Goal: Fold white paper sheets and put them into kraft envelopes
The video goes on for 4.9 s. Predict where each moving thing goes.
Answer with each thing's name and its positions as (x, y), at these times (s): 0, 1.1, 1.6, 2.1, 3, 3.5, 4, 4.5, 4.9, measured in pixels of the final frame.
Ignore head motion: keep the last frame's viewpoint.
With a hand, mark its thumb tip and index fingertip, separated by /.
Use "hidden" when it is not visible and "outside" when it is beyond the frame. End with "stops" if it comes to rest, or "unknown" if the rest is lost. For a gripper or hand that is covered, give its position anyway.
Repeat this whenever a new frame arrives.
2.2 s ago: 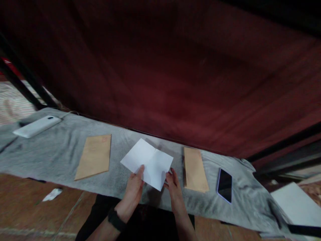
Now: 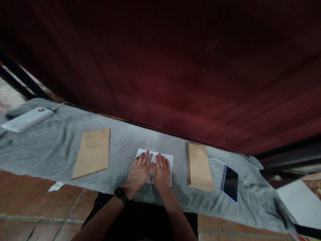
white paper sheet: (153, 166) (155, 166) (152, 167) (152, 168) (154, 167) (153, 167) (143, 160) (146, 173) (146, 175)
left hand: (150, 165)/(153, 156) (143, 169)/(140, 156) (151, 193)/(151, 176) (150, 197)/(152, 180) (144, 171)/(140, 158) (139, 164)/(135, 153) (136, 174)/(133, 171) (133, 188)/(133, 185) (129, 200)/(137, 181)
right hand: (155, 166)/(156, 156) (169, 170)/(172, 160) (160, 188)/(162, 175) (154, 194)/(155, 179) (164, 170)/(167, 160) (152, 171)/(156, 160) (156, 188)/(157, 171) (162, 196)/(149, 185) (164, 193)/(154, 184)

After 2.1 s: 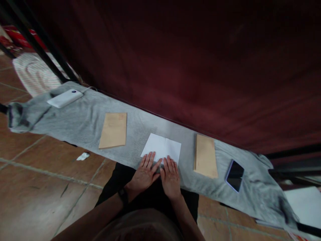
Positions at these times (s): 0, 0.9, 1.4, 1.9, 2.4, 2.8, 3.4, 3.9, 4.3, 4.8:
white paper sheet: (161, 149) (163, 149) (162, 150) (155, 142) (157, 153) (157, 154) (159, 148) (157, 154) (159, 148) (159, 147)
left hand: (158, 172)/(161, 160) (154, 151)/(152, 141) (150, 145)/(147, 136) (148, 152)/(145, 149) (146, 162)/(145, 160) (142, 171)/(149, 157) (147, 155)/(147, 157) (141, 160)/(149, 162) (147, 149)/(147, 151) (149, 145)/(148, 148)
right hand: (162, 170)/(164, 159) (172, 153)/(176, 145) (162, 152)/(165, 144) (164, 165)/(167, 152) (169, 174)/(159, 163) (171, 172)/(163, 162) (169, 161)/(166, 162) (170, 168)/(164, 164) (170, 155)/(168, 157) (170, 153)/(171, 151)

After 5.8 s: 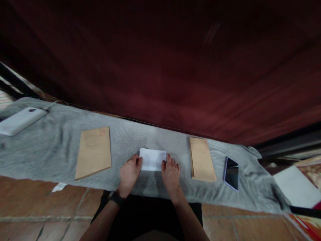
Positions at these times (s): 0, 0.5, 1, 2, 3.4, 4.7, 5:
left hand: (141, 159)/(139, 160) (140, 159)/(139, 160) (140, 159)/(139, 160) (151, 167)/(148, 154) (160, 164)/(158, 152) (148, 167)/(145, 154) (148, 168)/(144, 155)
right hand: (166, 162)/(167, 155) (158, 166)/(159, 155) (157, 167)/(158, 157) (165, 167)/(165, 156) (160, 169)/(161, 158) (167, 162)/(169, 153) (166, 161)/(165, 156)

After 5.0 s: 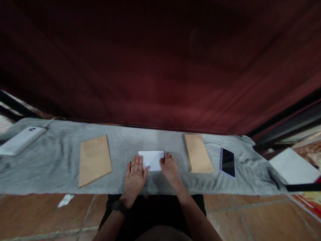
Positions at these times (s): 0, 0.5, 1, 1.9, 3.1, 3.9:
left hand: (147, 168)/(142, 157) (156, 171)/(151, 156) (144, 162)/(144, 160) (141, 167)/(140, 162) (151, 168)/(147, 157) (156, 184)/(152, 169)
right hand: (163, 159)/(162, 155) (157, 159)/(153, 161) (163, 162)/(160, 159) (153, 169)/(153, 159) (166, 166)/(166, 157) (156, 180)/(155, 168)

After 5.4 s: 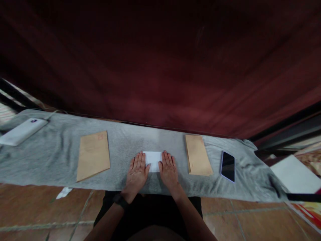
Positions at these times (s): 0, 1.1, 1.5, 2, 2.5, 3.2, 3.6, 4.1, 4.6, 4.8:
left hand: (149, 166)/(145, 154) (140, 174)/(139, 165) (143, 166)/(141, 162) (150, 179)/(155, 172) (153, 177)/(155, 168) (153, 174)/(158, 161) (149, 172)/(149, 160) (143, 170)/(141, 159) (152, 184)/(153, 170) (149, 186)/(147, 170)
right hand: (161, 163)/(162, 153) (160, 181)/(163, 168) (160, 181)/(163, 168) (160, 173)/(156, 164) (166, 163)/(161, 160) (154, 170)/(152, 160) (159, 170)/(159, 160) (162, 177)/(164, 165) (158, 183)/(157, 171) (161, 183)/(161, 171)

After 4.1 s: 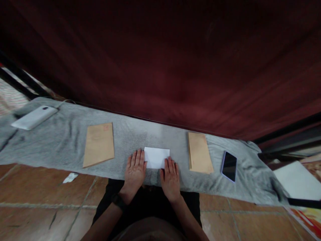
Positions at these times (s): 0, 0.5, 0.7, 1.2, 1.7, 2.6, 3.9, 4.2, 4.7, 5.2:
left hand: (145, 162)/(144, 152) (153, 176)/(155, 163) (151, 178)/(150, 163) (160, 174)/(160, 160) (160, 167)/(161, 155) (157, 167)/(156, 155) (156, 164)/(155, 151) (157, 164)/(155, 151) stops
right hand: (163, 170)/(166, 159) (159, 176)/(159, 165) (162, 176)/(163, 165) (164, 176)/(165, 165) (164, 176)/(165, 166) (164, 163)/(165, 153) (168, 162)/(171, 153) (168, 162)/(169, 154) (170, 161)/(169, 154) (171, 161)/(169, 155)

